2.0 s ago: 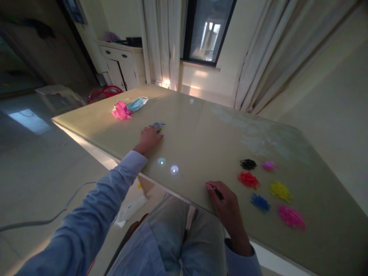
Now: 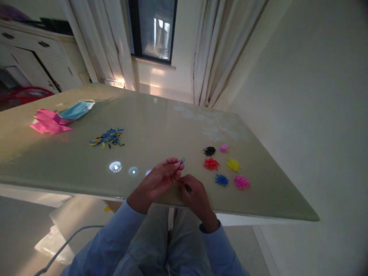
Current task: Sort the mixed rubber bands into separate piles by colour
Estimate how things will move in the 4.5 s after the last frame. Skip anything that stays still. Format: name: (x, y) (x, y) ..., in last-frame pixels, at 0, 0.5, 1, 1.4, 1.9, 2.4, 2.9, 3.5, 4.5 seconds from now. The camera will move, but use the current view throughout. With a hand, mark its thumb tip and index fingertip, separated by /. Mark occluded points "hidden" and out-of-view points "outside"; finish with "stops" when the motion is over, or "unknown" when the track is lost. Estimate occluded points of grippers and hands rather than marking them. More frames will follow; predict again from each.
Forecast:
blue rubber band: (182, 161) (206, 168) (223, 176) hidden hidden hidden hidden hidden hidden
left hand: (179, 166)/(176, 161) (204, 166)/(199, 162) (223, 176)/(224, 173) (223, 175)/(223, 175) (191, 162)/(190, 161) (148, 168)/(150, 169) (147, 170)/(151, 169) (145, 170)/(149, 172) (145, 166)/(148, 167)
right hand: (180, 183)/(176, 184) (178, 184)/(176, 185) (178, 187)/(175, 182) (177, 189)/(175, 185) (178, 185)/(173, 185) (163, 151)/(163, 148) (117, 135)/(119, 133) (118, 135)/(120, 138) (155, 160)/(157, 161)

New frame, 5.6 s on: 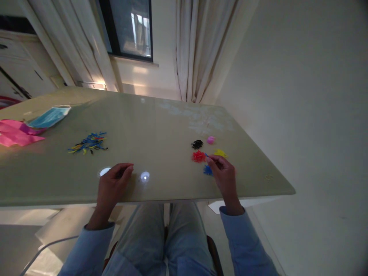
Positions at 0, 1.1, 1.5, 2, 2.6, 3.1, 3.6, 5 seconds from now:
blue rubber band: (206, 156) (206, 170) hidden hidden hidden hidden hidden hidden
left hand: (133, 167)/(132, 166) (133, 168)/(132, 167) (113, 155)/(113, 155) (91, 140)/(89, 139) (89, 139)/(93, 140) (84, 137)/(89, 135) (87, 138)/(89, 138) (184, 164)/(183, 160)
right hand: (207, 159)/(206, 159) (208, 173)/(205, 170) (174, 175)/(170, 174) (174, 177)/(172, 178) stops

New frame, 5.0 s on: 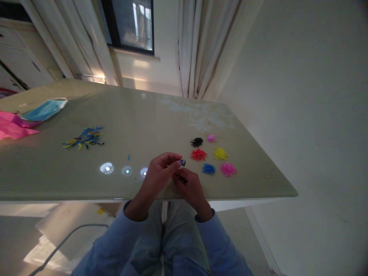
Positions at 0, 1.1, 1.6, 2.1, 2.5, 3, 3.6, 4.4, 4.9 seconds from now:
black rubber band: (183, 163) hidden hidden hidden hidden (154, 154) (186, 159) (197, 139) hidden
left hand: (182, 162)/(181, 158) (78, 122)/(77, 119) (89, 129)/(91, 130) (90, 129)/(90, 130) (95, 129)/(97, 129) (154, 152)/(154, 157) (186, 161)/(186, 159) (195, 139)/(197, 140) (188, 142)/(190, 142)
right hand: (174, 175)/(169, 174) (173, 175)/(169, 175) (173, 175)/(169, 175) (173, 175)/(170, 175) (173, 175)/(169, 175) (173, 175)/(169, 175) (175, 176)/(176, 183) (172, 177)/(168, 176) (174, 175)/(169, 175)

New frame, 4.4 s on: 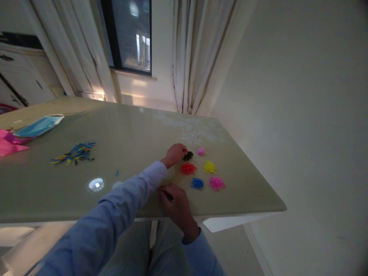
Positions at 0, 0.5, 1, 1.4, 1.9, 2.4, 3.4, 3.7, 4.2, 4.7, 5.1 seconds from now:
blue rubber band: (117, 172) (117, 172) (117, 172) (119, 171) (114, 161) (166, 153) (201, 178) hidden hidden hidden hidden
left hand: (185, 153)/(188, 154) (178, 156)/(180, 156) (153, 188)/(158, 187) (152, 186)/(155, 189) (152, 185)/(157, 186) (150, 183)/(153, 184) (150, 183)/(152, 183) (150, 182)/(151, 183) (149, 182)/(150, 183) (122, 169)/(125, 169) (82, 152)/(78, 147)
right hand: (160, 193)/(155, 192) (161, 190)/(157, 190) (131, 170)/(127, 165) (121, 171)/(118, 172) (116, 161)/(120, 162) (162, 157)/(162, 162) (205, 178)/(204, 181) (203, 182)/(201, 184) (200, 184)/(198, 184) (164, 186)/(163, 188) (164, 187)/(164, 190)

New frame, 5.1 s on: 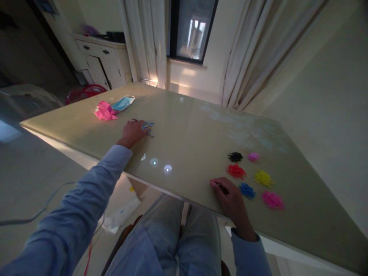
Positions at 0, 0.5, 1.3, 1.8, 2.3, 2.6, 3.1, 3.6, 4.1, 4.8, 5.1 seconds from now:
yellow rubber band: hidden hidden hidden hidden (176, 150) (207, 166) (223, 167) (268, 172) (265, 173) hidden hidden
left hand: (147, 129)/(144, 124) (146, 126)/(144, 128) (146, 126)/(146, 128) (148, 126)/(149, 126) (177, 151)/(175, 150) (207, 168)/(204, 165) (226, 170)/(220, 166) (265, 171)/(266, 173) (263, 172)/(265, 174) (199, 157)/(200, 154) (174, 160)/(176, 160)
right hand: (213, 182)/(210, 184) (213, 181)/(211, 184) (213, 181)/(212, 183) (214, 182)/(212, 183) (214, 181)/(212, 184) (214, 182)/(211, 184) (214, 182)/(211, 183) (212, 185)/(210, 184) (215, 183)/(212, 181) (214, 183)/(211, 185) (201, 171)/(198, 171)

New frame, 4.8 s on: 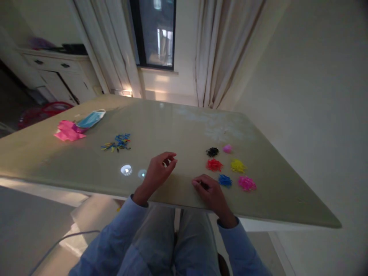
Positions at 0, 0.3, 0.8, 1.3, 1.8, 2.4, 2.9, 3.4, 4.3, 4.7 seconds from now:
black rubber band: hidden (125, 148) (130, 148) (131, 151) (161, 154) (192, 160) (210, 151) (213, 150) hidden hidden
left hand: (176, 160)/(177, 156) (153, 168)/(155, 167) (156, 175)/(158, 175) (156, 174)/(158, 174) (156, 172)/(159, 170) (155, 171)/(156, 170) (155, 171)/(156, 170) (155, 171)/(156, 170) (155, 170)/(156, 169) (125, 146)/(123, 140)
right hand: (194, 181)/(192, 184) (180, 173)/(179, 173) (130, 151)/(130, 149) (136, 150)/(134, 152) (166, 153)/(168, 152) (196, 156)/(195, 154) (213, 151)/(214, 150) (214, 151)/(214, 152) (186, 174)/(184, 175) (184, 177)/(182, 177)

